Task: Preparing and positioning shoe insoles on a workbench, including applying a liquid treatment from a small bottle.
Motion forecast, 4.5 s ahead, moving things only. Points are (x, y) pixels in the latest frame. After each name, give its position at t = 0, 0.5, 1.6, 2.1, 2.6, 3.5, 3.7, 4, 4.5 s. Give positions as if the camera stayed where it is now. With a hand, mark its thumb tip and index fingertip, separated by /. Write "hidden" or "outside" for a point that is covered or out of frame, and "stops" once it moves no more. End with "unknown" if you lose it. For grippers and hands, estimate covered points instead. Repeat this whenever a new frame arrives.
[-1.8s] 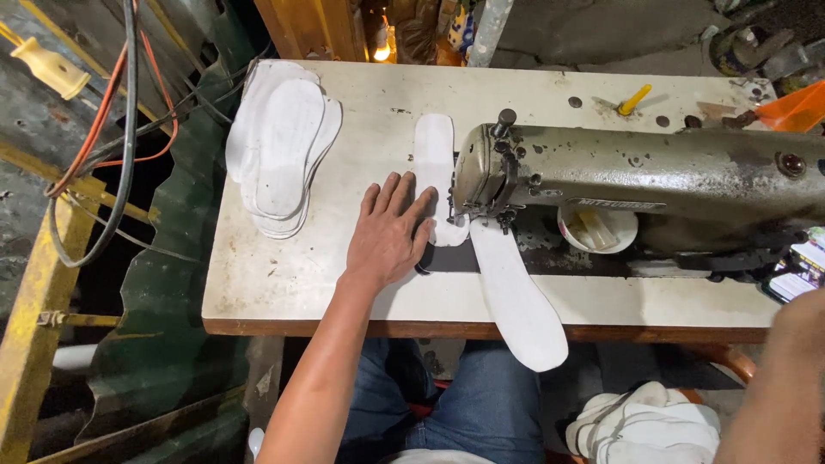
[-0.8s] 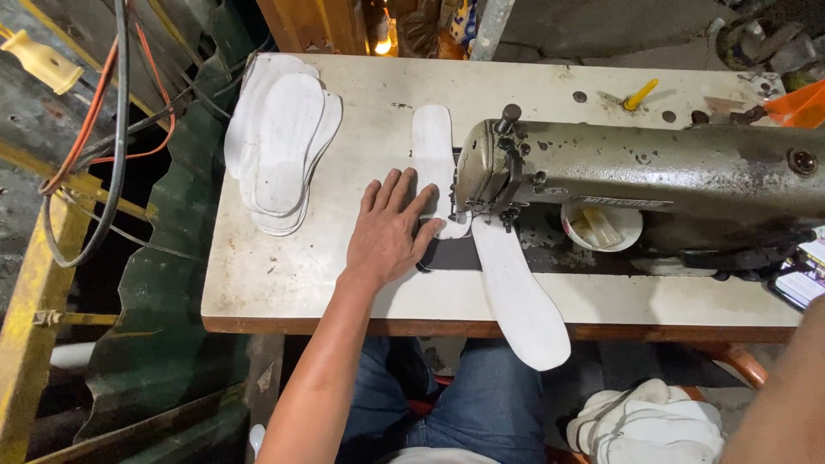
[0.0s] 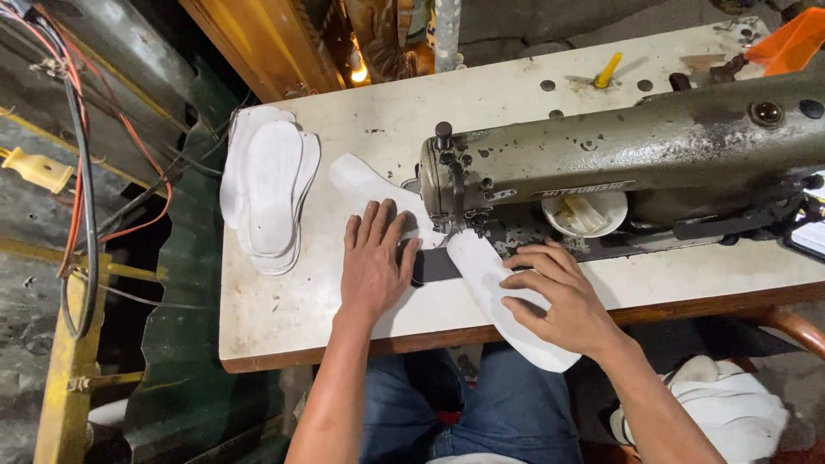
white fabric insole: (387, 200) (397, 188) (396, 180) (395, 175) stops
white fabric insole: (505, 300) (498, 304) (483, 307) (483, 307) (483, 307) (483, 307) (483, 307) (483, 307) (466, 305)
left hand: (419, 240)/(406, 218) (412, 235)/(416, 205) (440, 251)/(419, 199) (435, 253)/(422, 200) (434, 253)/(423, 199) (433, 256)/(423, 199) (431, 255)/(423, 201) (430, 248)/(419, 199) (421, 235)/(418, 201)
right hand: (505, 301)/(503, 288) (492, 304)/(482, 281) (572, 275)/(572, 249) unknown

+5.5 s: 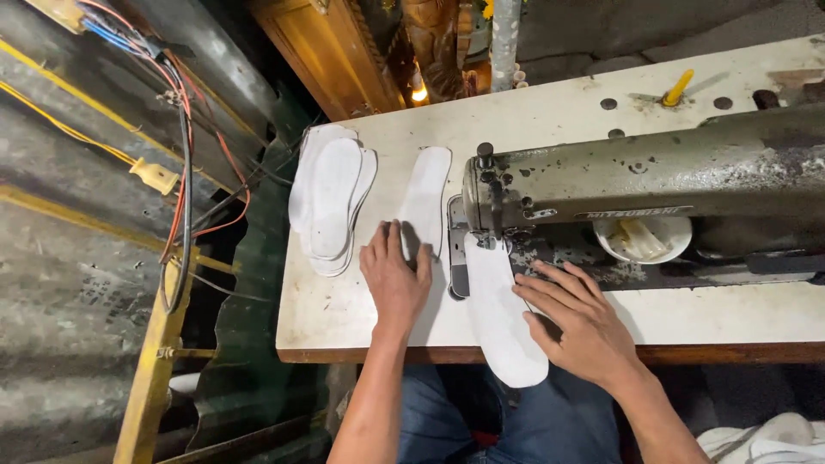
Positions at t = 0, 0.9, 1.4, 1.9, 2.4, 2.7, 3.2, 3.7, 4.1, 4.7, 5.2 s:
white fabric insole: (423, 206) (351, 187) stops
white fabric insole: (500, 309) (486, 295) (488, 290) (486, 278) (485, 267) (482, 261) (482, 251) (478, 245) (478, 242) (475, 234) (477, 227)
left hand: (425, 244)/(394, 222) (388, 245)/(374, 224) (484, 302)/(470, 260) (476, 293)/(463, 260) (478, 294)/(464, 262) (482, 301)/(467, 264) (480, 297)/(466, 264) (426, 244)/(415, 216) (368, 225)/(360, 193) (468, 239)/(468, 212) (460, 229)/(465, 208)
right hand: (528, 316)/(513, 287) (511, 325)/(511, 293) (516, 317)/(515, 293) (519, 327)/(513, 293) (516, 325)/(514, 292) (513, 323)/(514, 290) (503, 301)/(513, 279) (493, 311)/(513, 272) (496, 307)/(514, 268) (494, 307)/(510, 270) (493, 307)/(505, 272)

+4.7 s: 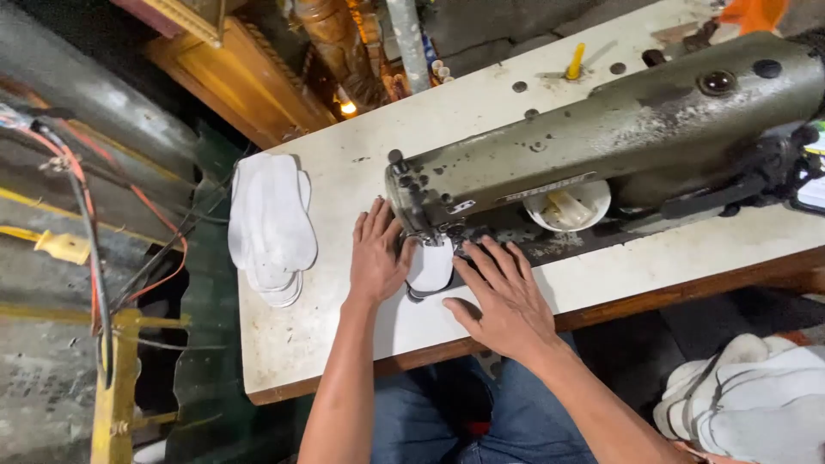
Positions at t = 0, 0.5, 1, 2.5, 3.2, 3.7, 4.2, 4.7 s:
white fabric insole: (421, 235) (421, 228) (419, 226) (392, 219) (379, 257) (391, 270) (393, 282) (412, 298)
left hand: (415, 241)/(410, 215) (405, 234)/(406, 212) (412, 237)/(410, 222) (406, 246)/(394, 226) (404, 290)/(390, 269) (399, 296)/(381, 276) (380, 337)/(365, 314) (406, 379)/(398, 361)

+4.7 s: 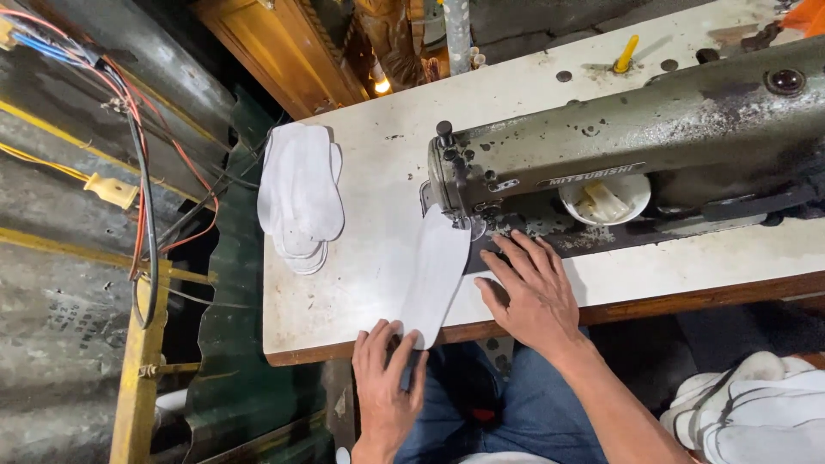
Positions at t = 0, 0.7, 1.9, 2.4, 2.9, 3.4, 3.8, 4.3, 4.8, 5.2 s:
white fabric insole: (436, 276) (450, 273) (449, 259) (449, 253) (450, 250) (449, 243) (448, 238) (445, 233) (444, 227) (443, 222)
left hand: (422, 354)/(417, 336) (443, 350)/(441, 331) (451, 332)/(441, 294) (454, 326)/(444, 286) (449, 287)/(445, 254) (457, 292)/(448, 254) (459, 295)/(447, 253) (465, 299)/(445, 251) (449, 284)/(446, 253) (451, 284)/(444, 251)

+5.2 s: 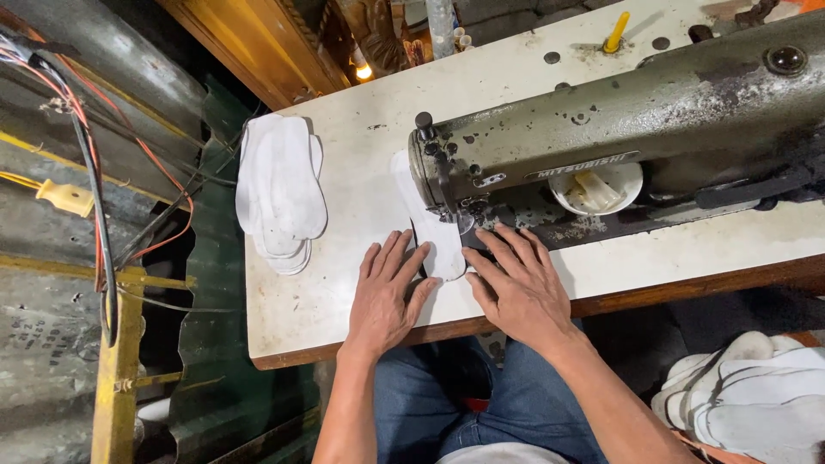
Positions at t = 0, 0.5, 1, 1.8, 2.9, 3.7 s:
white fabric insole: (428, 217) (426, 211) (426, 207) (413, 202) (416, 188) (435, 193)
left hand: (438, 281)/(430, 246) (438, 282)/(428, 245) (436, 280)/(423, 243) (508, 451)/(507, 429) (428, 222)/(425, 194) (433, 222)/(424, 213)
right hand: (470, 275)/(464, 256) (470, 275)/(465, 254) (470, 275)/(467, 254) (463, 280)/(457, 256) (541, 349)/(543, 321) (730, 403)/(772, 422)

